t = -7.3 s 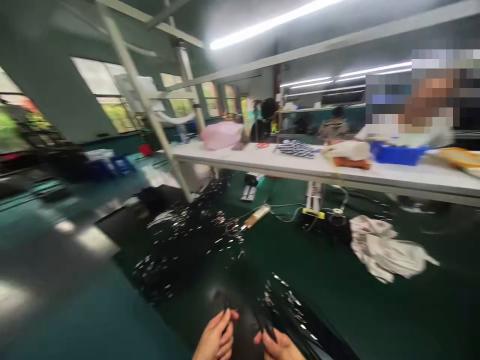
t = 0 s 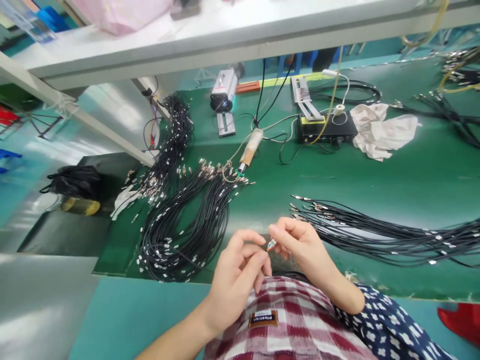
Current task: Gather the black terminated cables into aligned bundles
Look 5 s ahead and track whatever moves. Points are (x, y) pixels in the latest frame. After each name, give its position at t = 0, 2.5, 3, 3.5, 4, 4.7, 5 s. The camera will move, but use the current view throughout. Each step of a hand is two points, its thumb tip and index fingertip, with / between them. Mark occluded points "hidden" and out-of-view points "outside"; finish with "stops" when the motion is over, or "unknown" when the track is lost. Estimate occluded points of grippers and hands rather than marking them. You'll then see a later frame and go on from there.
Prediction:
bundle of black terminated cables: hidden (367, 249) (399, 257) (422, 251) (426, 254) (439, 258) (453, 257)
left hand: (262, 253)/(262, 247) (366, 237)/(396, 261) (360, 238)/(372, 247) (369, 245)/(366, 248) (376, 249)/(371, 251) (424, 251)/(408, 252) (439, 245)/(421, 236)

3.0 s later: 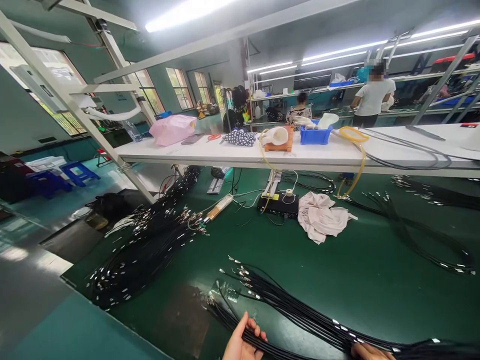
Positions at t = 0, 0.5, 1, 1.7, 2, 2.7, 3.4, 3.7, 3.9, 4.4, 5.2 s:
bundle of black terminated cables: (274, 351) outside outside (286, 353) (278, 344) (281, 351) outside outside outside outside outside
left hand: (250, 313)/(253, 326) (256, 325)/(256, 331) (264, 336)/(263, 339) (269, 334)/(267, 337) (256, 317)/(265, 312) (268, 325)/(279, 320) (233, 359)/outside outside (235, 351)/outside (251, 331)/(259, 324) outside

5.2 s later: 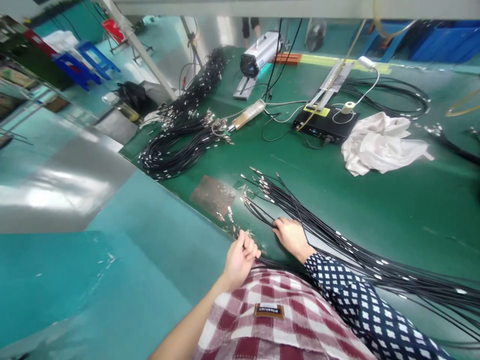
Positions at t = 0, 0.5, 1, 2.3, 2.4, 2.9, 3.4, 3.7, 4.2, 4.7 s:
bundle of black terminated cables: (271, 264) (270, 262) (275, 260) (271, 262) (271, 262) (270, 262) (273, 260) (273, 258) (284, 254) (283, 256)
left hand: (242, 231)/(245, 247) (243, 226)/(251, 239) (251, 230)/(260, 239) (243, 231)/(250, 239) (242, 232)/(249, 241) (242, 233)/(250, 241) (248, 230)/(257, 236) (248, 232)/(256, 240) (259, 221)/(263, 228) (256, 219)/(260, 216)
right hand: (272, 230)/(274, 228) (283, 235)/(281, 235) (277, 241)/(275, 242) (269, 240)/(271, 235) (268, 242)/(270, 236) (273, 234)/(273, 235) (270, 232)/(274, 227) (275, 225)/(275, 226) (287, 222)/(289, 222) (290, 238)/(286, 237)

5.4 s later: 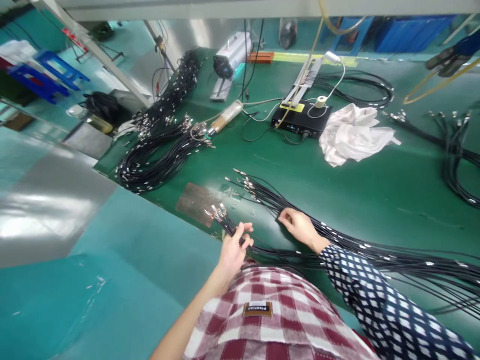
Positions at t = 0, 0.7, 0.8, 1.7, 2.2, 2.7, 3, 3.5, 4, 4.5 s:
bundle of black terminated cables: (274, 256) (273, 255) (273, 254) (275, 259) (274, 257) (277, 256) (282, 265) (278, 259) (273, 259) (275, 262)
left hand: (243, 224)/(251, 227) (242, 226)/(248, 229) (240, 226)/(246, 233) (239, 227)/(244, 234) (242, 222)/(251, 221) (243, 224)/(249, 235) (233, 222)/(238, 242) (239, 222)/(242, 236) (248, 221)/(257, 217) (249, 223)/(258, 220)
right hand: (280, 219)/(282, 221) (263, 228)/(264, 233) (273, 216)/(274, 213) (291, 230)/(292, 227) (280, 240)/(281, 243) (286, 214)/(287, 211) (286, 211)/(288, 212) (296, 222)/(292, 218) (287, 248)/(283, 239) (278, 237)/(275, 238)

